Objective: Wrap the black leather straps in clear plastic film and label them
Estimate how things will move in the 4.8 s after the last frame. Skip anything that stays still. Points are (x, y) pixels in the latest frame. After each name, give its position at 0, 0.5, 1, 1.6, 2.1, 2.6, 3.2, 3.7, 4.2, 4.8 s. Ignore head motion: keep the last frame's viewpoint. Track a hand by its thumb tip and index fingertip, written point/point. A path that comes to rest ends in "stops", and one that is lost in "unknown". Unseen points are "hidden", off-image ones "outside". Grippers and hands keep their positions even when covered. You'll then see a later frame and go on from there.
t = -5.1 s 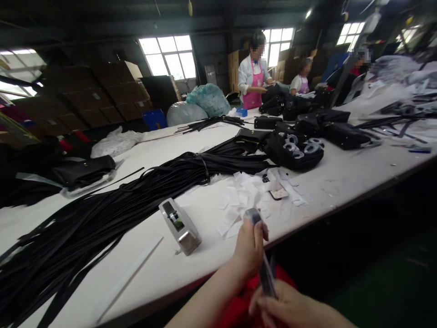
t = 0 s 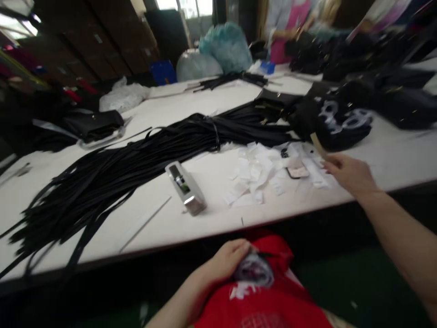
black strap wrapped in clear film: (255, 270) (252, 273) (250, 274) (260, 281) (247, 270) (256, 286) (233, 261) (201, 256) (202, 249) (204, 241)
white paper label strip: (319, 147) (278, 261) (255, 269) (259, 260) (258, 263) (253, 271) (236, 260) (197, 261) (200, 252) (204, 243)
left hand: (253, 246)/(258, 258) (250, 251)/(252, 256) (247, 248)/(250, 256) (262, 268)/(256, 277) (262, 269)/(250, 270) (255, 276)/(247, 266) (241, 269)/(243, 259) (200, 267)/(203, 253) unknown
right hand: (323, 168)/(324, 160) (305, 270)/(285, 262) (269, 285)/(256, 272) (254, 252)/(261, 264) (250, 257)/(252, 262) (253, 262)/(252, 268) (254, 271)/(232, 260) (186, 196)/(189, 200) (196, 212)/(195, 219) (202, 248)/(212, 255)

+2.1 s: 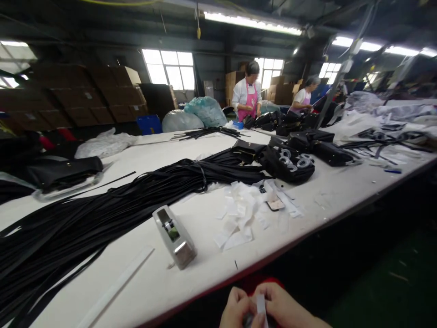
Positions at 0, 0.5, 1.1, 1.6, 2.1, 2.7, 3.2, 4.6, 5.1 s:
black strap wrapped in clear film: (251, 318) outside (236, 307) (200, 309) (201, 298) (202, 287) (202, 291) (304, 173) hidden
white paper label strip: (261, 305) (258, 314) (239, 303) (196, 317) (199, 303) (202, 290) (201, 294) hidden hidden
left hand: (265, 309)/(255, 316) (260, 322)/(250, 311) (245, 310)/(245, 302) (201, 321)/(201, 306) unknown
right hand: (252, 301)/(255, 308) (256, 300)/(256, 312) (258, 314)/(235, 305) (180, 237)/(182, 243) (191, 254)/(190, 263) (202, 294)/(212, 305) (204, 306)/(213, 317) (292, 178)/(298, 184) unknown

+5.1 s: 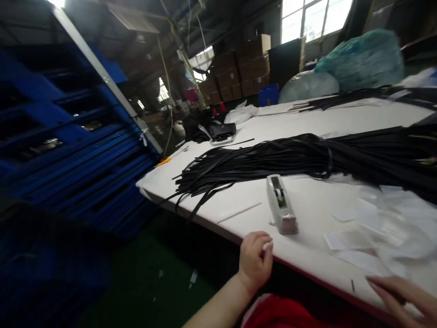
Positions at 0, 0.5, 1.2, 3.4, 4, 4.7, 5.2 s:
long clear plastic film sleeve: hidden hidden hidden (239, 311) (303, 281) (357, 249) (338, 252)
left hand: (269, 245)/(273, 240) (258, 212)/(254, 201) (346, 246)/(343, 248) (176, 302)/(169, 307) (315, 290)/(309, 293) (318, 277)/(302, 275) (339, 260)/(328, 256)

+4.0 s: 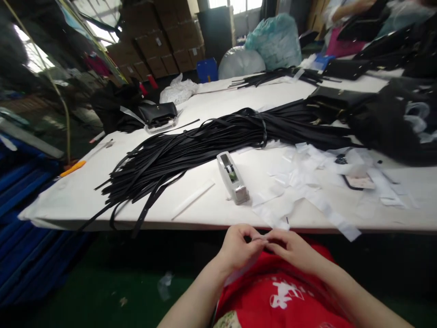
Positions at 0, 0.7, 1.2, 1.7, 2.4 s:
long clear plastic film sleeve: (258, 239) (288, 197) (278, 204) (279, 197) (279, 200)
left hand: (267, 241)/(263, 246) (267, 231)/(257, 235) (279, 210)/(272, 210) (282, 178)/(274, 179) (286, 181)/(279, 182)
right hand: (268, 243)/(264, 244) (321, 175)/(319, 175) (281, 206)/(282, 198) (289, 209)/(287, 201) (289, 208)/(289, 199)

